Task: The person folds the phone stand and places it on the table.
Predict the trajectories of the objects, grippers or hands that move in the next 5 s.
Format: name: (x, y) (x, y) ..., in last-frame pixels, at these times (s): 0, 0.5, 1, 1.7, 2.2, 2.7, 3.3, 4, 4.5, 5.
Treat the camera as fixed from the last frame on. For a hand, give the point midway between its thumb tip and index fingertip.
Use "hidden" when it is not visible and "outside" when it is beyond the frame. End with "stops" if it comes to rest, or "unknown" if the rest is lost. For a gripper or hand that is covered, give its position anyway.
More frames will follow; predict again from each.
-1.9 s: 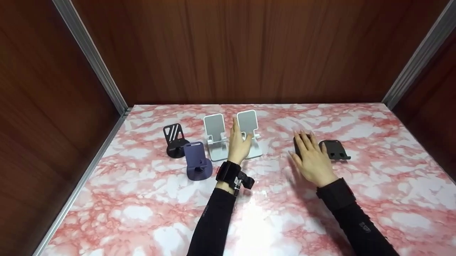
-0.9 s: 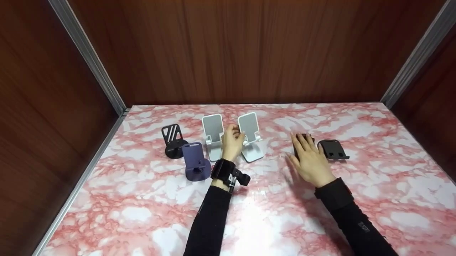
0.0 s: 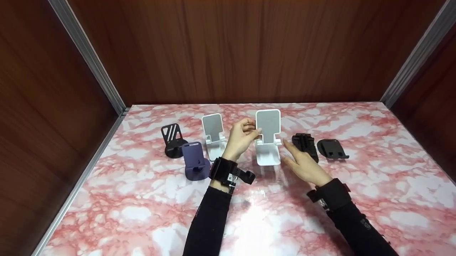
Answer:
white folding phone stand: (268, 138) (274, 141) (273, 141) (271, 142) (270, 142) (269, 143) (273, 143) (277, 145) stops
left hand: (263, 126) (269, 128) (268, 122) (270, 123) (269, 123) (267, 123) (271, 124) (276, 130) (276, 135) (280, 135)
right hand: (286, 145) (281, 152) (281, 154) (279, 155) (279, 155) (277, 155) (280, 153) (292, 140) (290, 142) (289, 143)

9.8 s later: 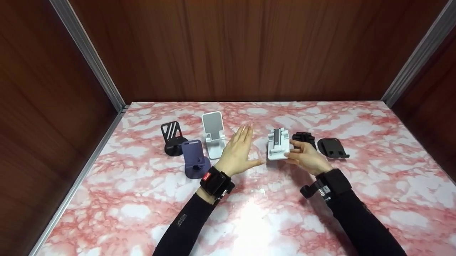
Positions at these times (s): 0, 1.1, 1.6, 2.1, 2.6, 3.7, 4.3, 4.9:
right hand: (290, 145) (292, 143) (292, 143) (294, 136) (294, 132) (289, 146) (284, 148) unknown

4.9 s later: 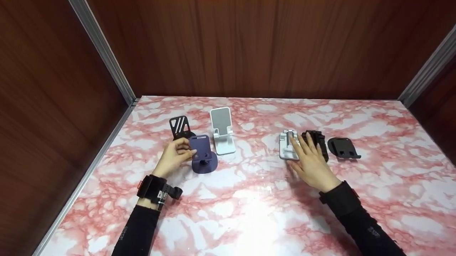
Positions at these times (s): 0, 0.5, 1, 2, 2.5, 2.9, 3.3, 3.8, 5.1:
purple phone stand with round base: (203, 154) (203, 154) (217, 147) (258, 155) (260, 153) stops
left hand: (197, 147) (199, 147) (212, 142) (253, 147) (254, 145) (256, 146) (255, 144) (257, 146) (259, 150)

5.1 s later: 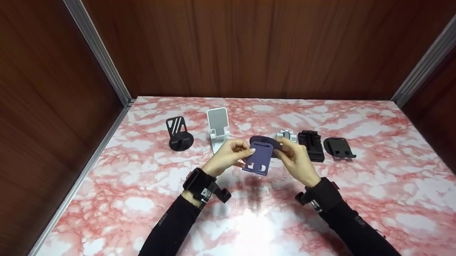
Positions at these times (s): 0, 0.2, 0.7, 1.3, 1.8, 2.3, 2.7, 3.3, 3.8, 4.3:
left hand: (256, 150) (255, 145) (261, 148) (262, 151) (262, 150) (262, 152) (260, 153) (258, 157) (256, 156) (246, 138)
right hand: (276, 145) (275, 148) (275, 146) (275, 147) (273, 146) (272, 147) (271, 148) (268, 151) (267, 150) (271, 140)

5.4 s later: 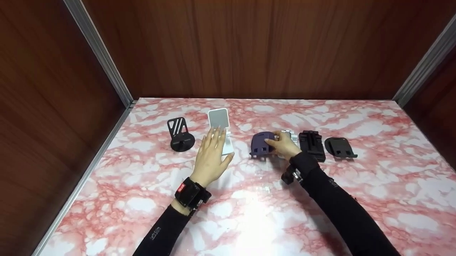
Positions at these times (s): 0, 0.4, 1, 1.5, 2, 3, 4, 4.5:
right hand: (271, 134) (270, 133) (272, 142) (271, 136) (274, 132) (288, 146) (289, 147) unknown

